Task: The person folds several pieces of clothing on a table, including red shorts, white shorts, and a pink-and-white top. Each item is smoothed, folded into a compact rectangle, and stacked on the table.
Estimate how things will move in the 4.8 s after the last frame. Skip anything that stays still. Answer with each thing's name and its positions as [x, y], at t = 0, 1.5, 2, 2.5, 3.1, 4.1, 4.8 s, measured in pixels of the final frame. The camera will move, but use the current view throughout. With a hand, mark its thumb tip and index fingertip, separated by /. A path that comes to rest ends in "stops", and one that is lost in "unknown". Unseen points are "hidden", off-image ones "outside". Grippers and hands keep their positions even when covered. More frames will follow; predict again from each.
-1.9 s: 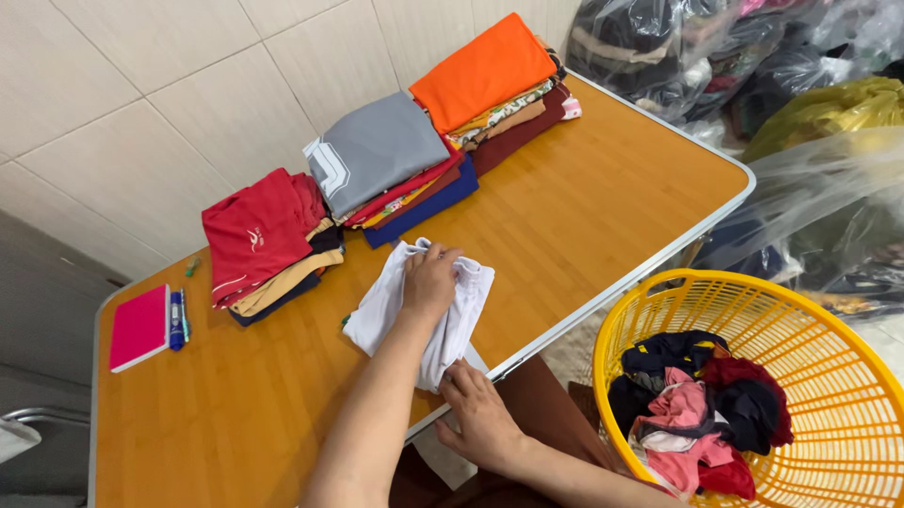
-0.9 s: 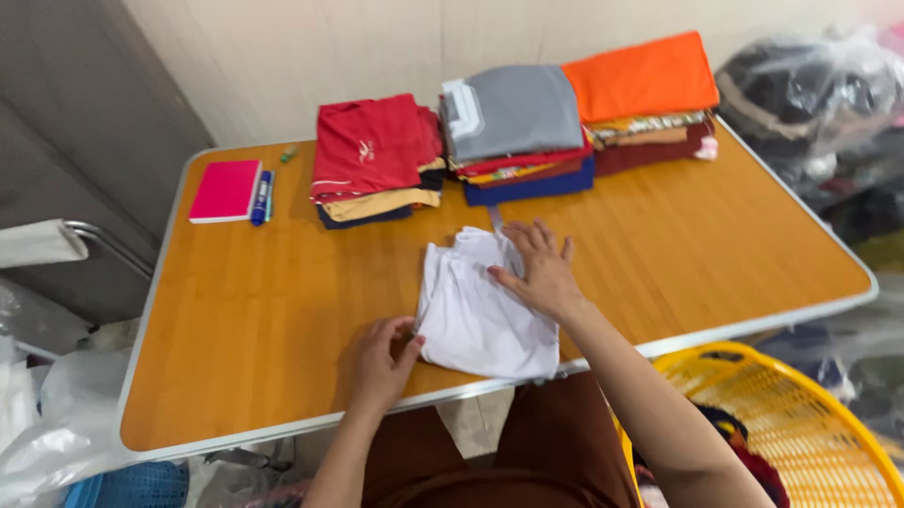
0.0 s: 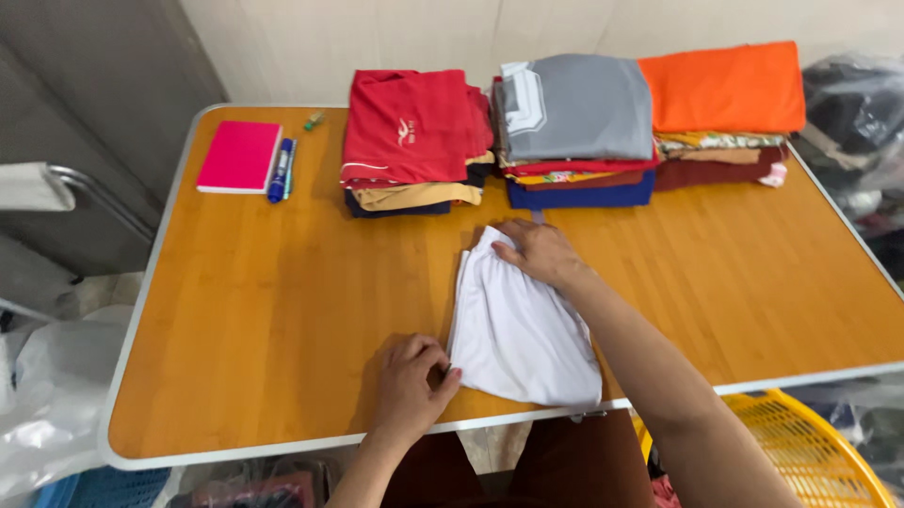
white shorts with green logo: [520, 325] [536, 344] [523, 360] [491, 320] [421, 153] [415, 136] [412, 127]
left hand: [458, 374]/[442, 369] [489, 449]/[487, 371] [567, 423]/[577, 381] [483, 313]/[482, 296] [352, 95]/[348, 89] [416, 125]/[398, 92] [406, 129]/[389, 102]
right hand: [493, 250]/[493, 228] [598, 449]/[579, 381] [577, 426]/[580, 390] [555, 334]/[545, 317] [493, 97]/[493, 79] [425, 127]/[440, 84] [426, 134]/[433, 87]

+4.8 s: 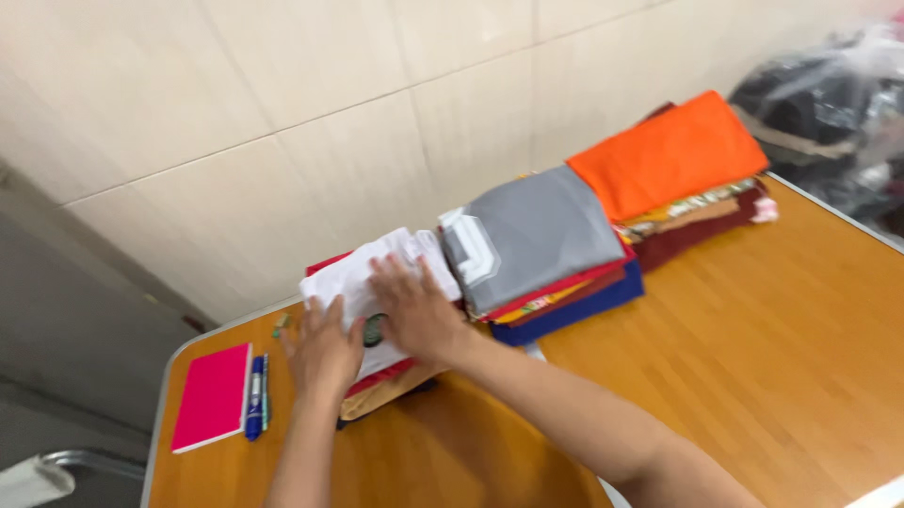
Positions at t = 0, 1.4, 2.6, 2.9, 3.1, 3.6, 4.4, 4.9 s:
pink-and-white top: outside outside outside outside outside outside [575, 491] [544, 480]
left hand: [364, 319]/[340, 295] [696, 494]/[668, 429] outside outside outside outside outside outside
right hand: [385, 327]/[376, 277] outside/[847, 462] outside outside outside outside outside/[752, 448] outside/[755, 507]

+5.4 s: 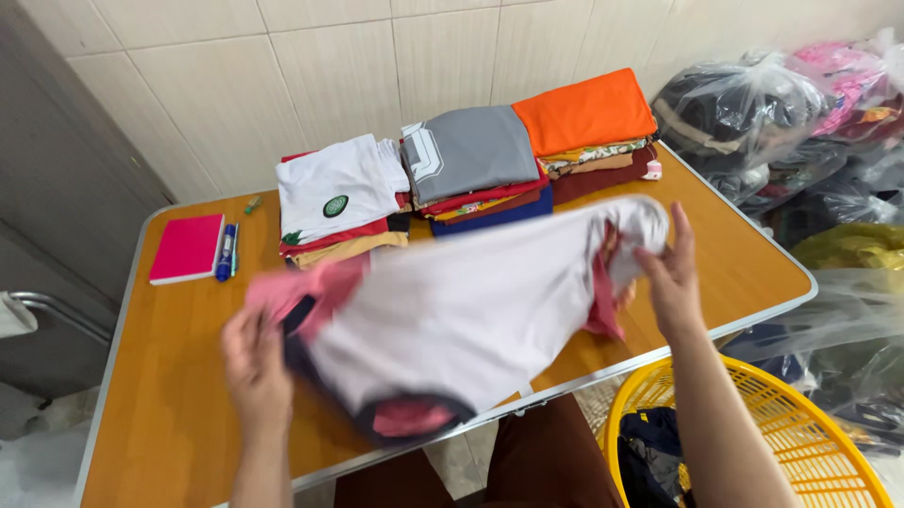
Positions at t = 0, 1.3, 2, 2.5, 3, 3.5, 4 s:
pink-and-white top: [452, 313] [373, 345] [368, 344] [458, 312] [437, 304] [423, 316] [476, 328]
left hand: [272, 325]/[254, 305] [377, 422]/[340, 376] [292, 391]/[266, 375] [278, 329]/[265, 318] [331, 386]/[313, 354] [294, 377]/[291, 359] [462, 250]/[454, 209]
right hand: [644, 252]/[665, 218] [553, 322]/[571, 292] [525, 349]/[533, 321] [652, 250]/[653, 240] [559, 319]/[569, 297] [539, 314]/[544, 292] [568, 317]/[553, 322]

